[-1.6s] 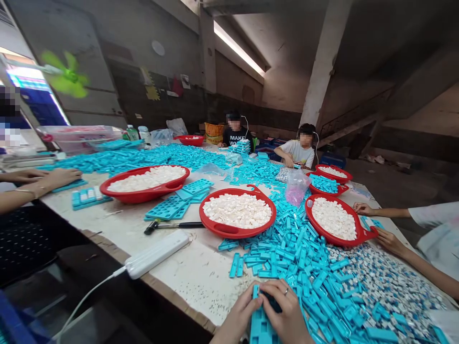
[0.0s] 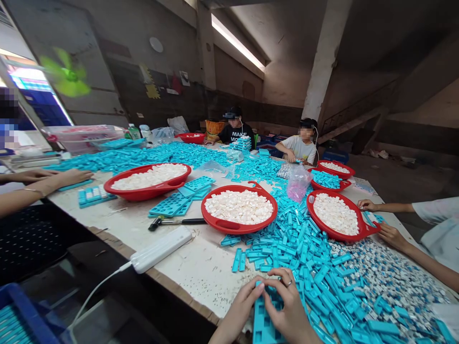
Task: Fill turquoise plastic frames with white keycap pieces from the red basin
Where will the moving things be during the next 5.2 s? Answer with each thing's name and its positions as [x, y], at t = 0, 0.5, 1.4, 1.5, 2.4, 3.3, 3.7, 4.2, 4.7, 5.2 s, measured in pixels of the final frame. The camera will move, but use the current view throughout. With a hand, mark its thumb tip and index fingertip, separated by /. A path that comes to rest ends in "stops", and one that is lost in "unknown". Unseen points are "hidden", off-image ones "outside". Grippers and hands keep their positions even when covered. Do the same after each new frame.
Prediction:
turquoise plastic frame: [268, 316] [268, 316] [267, 315] [266, 320] [283, 310] [279, 306] [275, 305] [275, 309] stops
small blue and white key switch: hidden hidden hidden hidden hidden [295, 233] [264, 271] hidden hidden hidden
left hand: [264, 282]/[273, 282] [268, 283]/[274, 290] [265, 292]/[270, 286] [263, 292]/[267, 284] [268, 285]/[272, 284] [269, 290]/[271, 276] [270, 293]/[270, 275] [270, 292]/[274, 279] [266, 281]/[272, 284] [266, 281]/[273, 278]
right hand: [269, 290]/[261, 284] [269, 291]/[261, 286] [267, 301]/[256, 286] [269, 307]/[255, 286] [283, 264]/[275, 258] [293, 233]/[292, 230] [267, 276]/[266, 270] [265, 288]/[264, 282] stops

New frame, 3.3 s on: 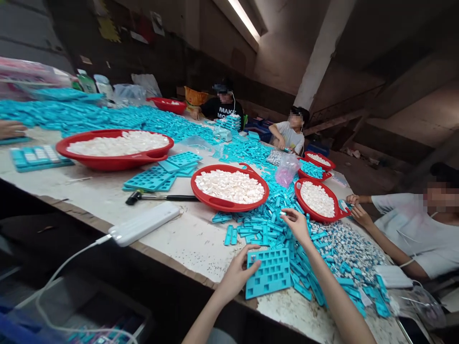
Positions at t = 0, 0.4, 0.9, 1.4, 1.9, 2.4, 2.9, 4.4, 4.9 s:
small blue and white key switch: [283, 214] [257, 244] hidden hidden hidden hidden hidden hidden hidden
left hand: [261, 259]/[261, 249] [260, 262]/[260, 248] [261, 261]/[264, 251] [258, 252]/[262, 255] [258, 252]/[262, 250] [258, 253]/[262, 250] [259, 252]/[264, 249] [260, 253]/[262, 254] [261, 256]/[262, 260]
right hand: [282, 214]/[281, 212] [260, 248]/[259, 243] [257, 257]/[256, 253] [257, 259]/[253, 255] [254, 258]/[253, 254] [257, 261]/[253, 255] [258, 259]/[253, 254] [333, 226]/[331, 226] [331, 226]/[332, 225]

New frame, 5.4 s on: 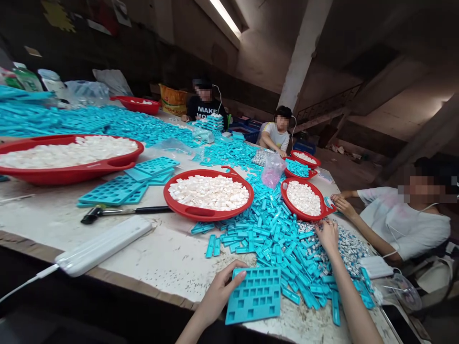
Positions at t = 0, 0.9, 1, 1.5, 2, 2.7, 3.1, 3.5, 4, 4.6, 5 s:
turquoise plastic frame: [255, 293] [254, 293] [255, 291] [254, 290] [252, 289] [249, 286] stops
small blue and white key switch: hidden hidden hidden [311, 221] [252, 258] [246, 264] [246, 263] [247, 263] [247, 264] stops
left hand: [247, 270]/[248, 273] [246, 269]/[246, 272] [245, 268]/[246, 271] [244, 267]/[246, 269] [244, 263]/[245, 267] [244, 262]/[250, 262] stops
right hand: [317, 226]/[319, 225] [316, 227]/[318, 224] [316, 227]/[318, 224] [310, 222]/[309, 221] [258, 260]/[252, 257] [248, 269]/[243, 264] [251, 268]/[245, 264] [251, 269]/[243, 266] [253, 268]/[248, 265] [250, 270]/[246, 261] [250, 270]/[245, 267]

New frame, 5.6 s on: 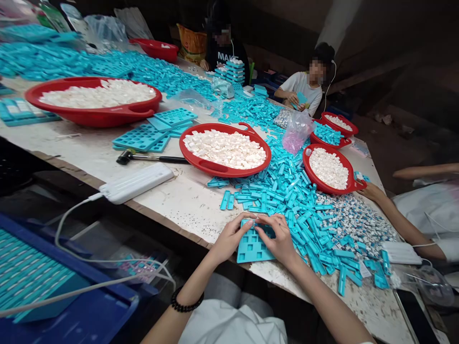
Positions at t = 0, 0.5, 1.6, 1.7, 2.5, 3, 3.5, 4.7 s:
turquoise plastic frame: [255, 241] [257, 243] [260, 242] [261, 241] [248, 227] [247, 230] stops
white keycap: hidden hidden [248, 151] [251, 158] [253, 202] [244, 212] [243, 214] hidden
left hand: [253, 220]/[259, 218] [257, 223]/[256, 222] [253, 224]/[253, 223] [253, 222]/[253, 221] [246, 210]/[246, 209] [241, 206]/[244, 209] [243, 208]/[244, 211] [246, 211]/[243, 212]
right hand: [257, 227]/[256, 218] [264, 228]/[258, 219] [247, 152]/[245, 148] [249, 158]/[247, 153] [254, 206]/[252, 200] [245, 215]/[243, 210] stops

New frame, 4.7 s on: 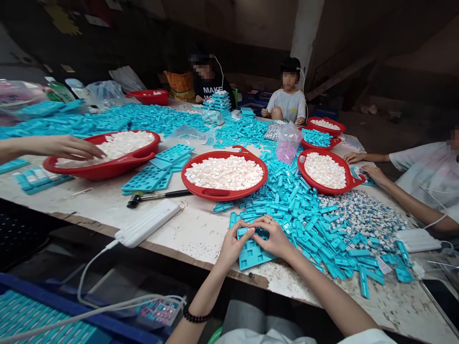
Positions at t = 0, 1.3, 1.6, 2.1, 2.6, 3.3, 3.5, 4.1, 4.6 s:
turquoise plastic frame: [256, 247] [261, 242] [261, 242] [263, 242] [262, 252] [260, 251] [260, 250] [261, 245] [259, 245]
small blue and white key switch: hidden hidden [333, 200] [289, 208] [262, 234] [261, 234] [261, 233] hidden hidden
right hand: [253, 234]/[247, 229] [333, 200]/[334, 197] [333, 200]/[333, 199] [290, 212]/[288, 209] [263, 234]/[260, 233] [264, 234]/[261, 232] [265, 236]/[261, 231] [244, 182]/[239, 181] [248, 179]/[243, 179]

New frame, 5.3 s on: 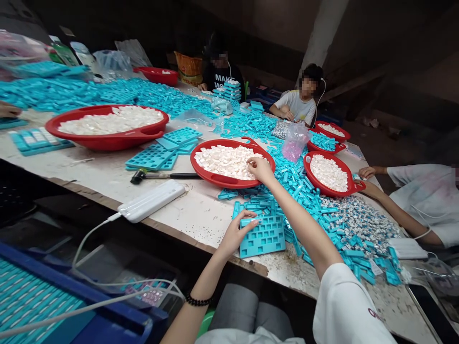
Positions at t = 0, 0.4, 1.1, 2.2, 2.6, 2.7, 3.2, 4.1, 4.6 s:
turquoise plastic frame: [263, 235] [265, 240] [265, 242] [258, 242] [259, 240] [257, 240] [262, 241] [260, 245] [262, 247]
white keycap: [255, 221] [254, 224] [255, 228] [251, 228] [251, 227] [248, 228] [252, 227] stops
white keycap: [250, 164] [266, 196] [262, 229] hidden hidden hidden [257, 227] stops
left hand: [258, 219]/[258, 217] [259, 224]/[263, 217] [259, 229]/[264, 221] unknown
right hand: [251, 167]/[246, 164] [265, 198]/[265, 194] [263, 231]/[259, 226] [255, 231]/[254, 226] [253, 233]/[253, 227] [252, 235]/[253, 227] [257, 233]/[255, 225] [333, 202]/[330, 199] [344, 208]/[344, 207]

